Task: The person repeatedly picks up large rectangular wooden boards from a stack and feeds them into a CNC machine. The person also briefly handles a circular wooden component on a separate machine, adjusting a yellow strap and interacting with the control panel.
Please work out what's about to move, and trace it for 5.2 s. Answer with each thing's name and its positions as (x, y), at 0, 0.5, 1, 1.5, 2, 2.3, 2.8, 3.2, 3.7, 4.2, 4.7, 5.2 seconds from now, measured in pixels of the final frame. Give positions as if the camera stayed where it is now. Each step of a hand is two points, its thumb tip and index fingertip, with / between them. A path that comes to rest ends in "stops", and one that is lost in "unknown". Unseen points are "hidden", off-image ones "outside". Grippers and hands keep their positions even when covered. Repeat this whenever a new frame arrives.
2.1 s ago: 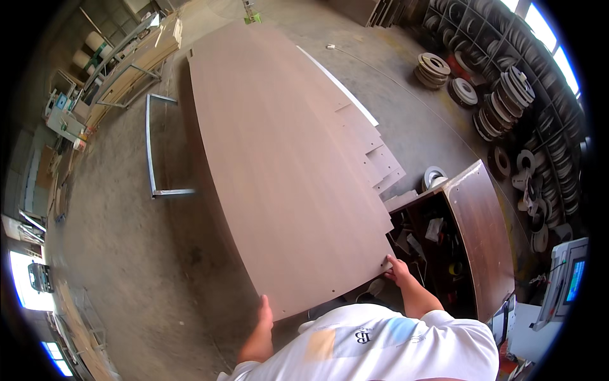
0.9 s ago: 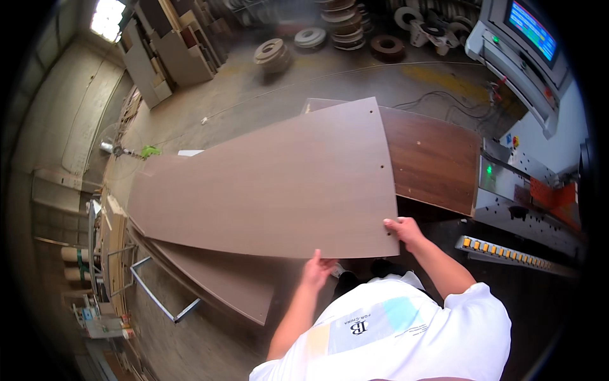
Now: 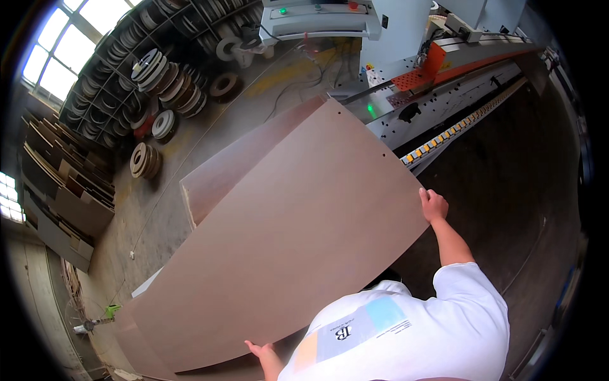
large brown wooden board: (285, 238) (312, 220) (345, 187) (335, 195) (332, 186) (338, 181) (363, 172) (371, 164) (363, 173) (336, 188) (328, 188) (331, 192)
left hand: (245, 341)/(253, 334) (289, 322)/(266, 320) (269, 296)/(278, 288) (282, 291)/(288, 285) (275, 287)/(288, 279) (280, 286)/(287, 281) (305, 280)/(305, 276) (328, 264)/(332, 257) (369, 251)/(382, 252) (350, 262)/(359, 271) (326, 271)/(331, 279) (260, 299)/(270, 303)
right hand: (423, 189)/(428, 199) (455, 185)/(458, 196) (467, 159)/(468, 170) (453, 190)/(456, 197) (419, 214)/(411, 223) (422, 213)/(413, 223) (439, 201)/(429, 210) (455, 185)/(447, 195) (473, 169)/(465, 179) (456, 185)/(447, 194) (428, 209)/(422, 218) (410, 223)/(406, 233)

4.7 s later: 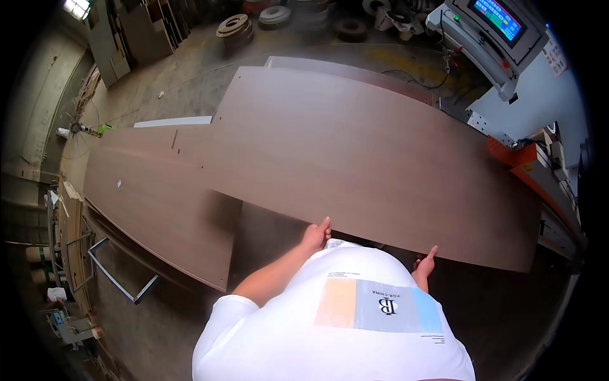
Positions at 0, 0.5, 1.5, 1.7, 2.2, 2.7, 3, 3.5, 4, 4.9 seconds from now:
large brown wooden board: (381, 162) (359, 167) (513, 219) (514, 221) (509, 221) (529, 233) (522, 227) (569, 271) stops
left hand: (330, 218)/(328, 229) (255, 197)/(259, 207) (289, 205)/(291, 208) (305, 211)/(307, 214) (330, 226)/(330, 226) (285, 227)/(284, 227) (295, 230)/(294, 229) (315, 232)/(312, 230) (300, 231)/(300, 229) (297, 220)/(297, 217)
right hand: (436, 246)/(425, 249) (417, 242)/(407, 248) (396, 240)/(389, 249) (394, 241)/(387, 248) (388, 238)/(380, 245) (388, 238)/(379, 246) (409, 244)/(399, 249) (387, 265)/(391, 265) (385, 274)/(383, 276) (384, 270)/(384, 270)

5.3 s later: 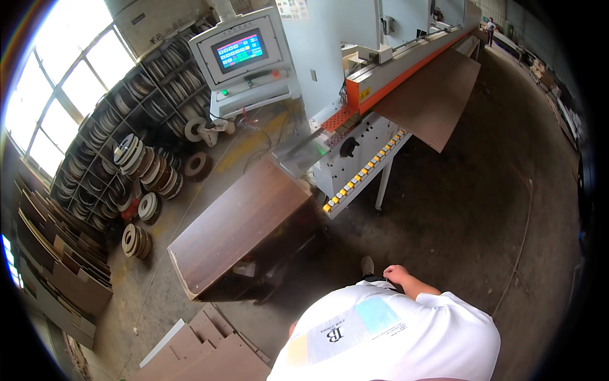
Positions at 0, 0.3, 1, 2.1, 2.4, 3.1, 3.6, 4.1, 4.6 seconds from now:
left hand: (304, 322)/(304, 321) (306, 319)/(306, 319) (307, 317)/(309, 317) (327, 336)/(328, 336) (328, 339)/(329, 338) (313, 297)/(313, 298) (372, 202)/(373, 203) (384, 171)/(383, 176) (384, 155)/(383, 163)
right hand: (385, 275)/(385, 274) (384, 275)/(385, 275) (388, 275)/(388, 276) (372, 258)/(373, 258) (363, 265)/(364, 265) (396, 252)/(395, 253) (421, 239)/(420, 243) (435, 218)/(432, 224) (431, 141)/(431, 146)

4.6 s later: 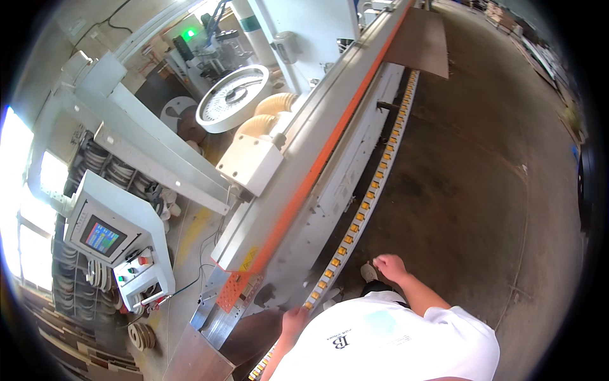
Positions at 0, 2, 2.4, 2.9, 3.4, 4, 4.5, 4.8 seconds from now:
left hand: (305, 309)/(306, 314) outside outside outside outside outside outside outside
right hand: (376, 261)/(378, 264) (334, 341)/(334, 336) (309, 366)/(313, 360) outside outside outside outside outside

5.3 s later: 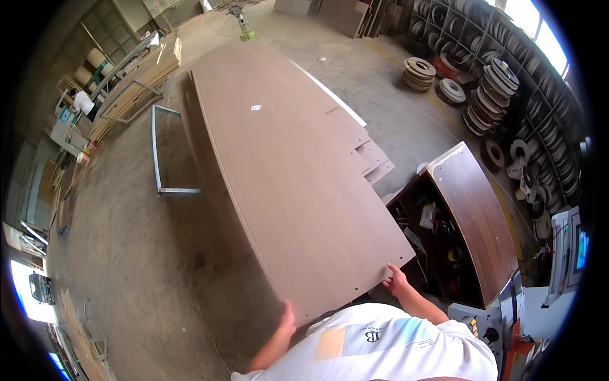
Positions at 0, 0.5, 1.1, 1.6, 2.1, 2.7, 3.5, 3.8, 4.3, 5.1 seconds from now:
large brown wooden board with white sticker: (287, 171) (319, 169) (399, 177) (421, 232) (420, 253) (439, 278) (449, 275) (448, 277) (456, 279) (459, 297)
left hand: (287, 302)/(295, 305) (321, 300)/(331, 297) (417, 272)/(416, 278) (335, 211)/(336, 216) (319, 205)/(322, 214) (363, 280)/(356, 253) (381, 228)/(377, 236) (385, 230)/(381, 233) (398, 244)/(394, 247) (418, 285)/(410, 262)
right hand: (389, 265)/(388, 270) (396, 264)/(389, 265) (469, 285)/(461, 285) (475, 346)/(466, 349) (467, 355)/(455, 363) (457, 377)/outside outside outside outside outside

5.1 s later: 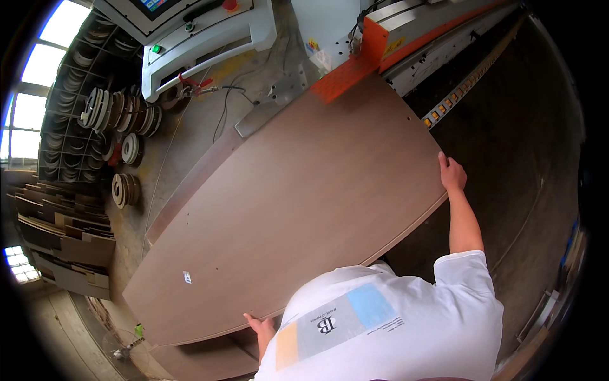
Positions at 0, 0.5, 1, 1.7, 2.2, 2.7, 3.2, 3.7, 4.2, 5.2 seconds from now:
large brown wooden board with white sticker: (290, 208) (304, 208) (298, 211) (256, 232) (260, 226) (308, 207) (331, 177) (342, 173) (348, 179) (379, 162)
left hand: (261, 312)/(248, 309) (268, 298)/(276, 289) (306, 278)/(314, 270) (311, 303)/(313, 300) (284, 308)/(287, 305) (275, 304)/(277, 302) (297, 286)/(299, 284) (315, 291)/(314, 287) (295, 307)/(296, 303) (291, 291)/(293, 289)
right hand: (442, 154)/(447, 165) (468, 159)/(477, 155) (426, 197)/(421, 199) (383, 219)/(377, 219) (337, 256)/(337, 255) (317, 267)/(316, 267) (351, 244)/(346, 248) (382, 222)/(373, 222) (341, 253)/(337, 255) (329, 260)/(326, 262)

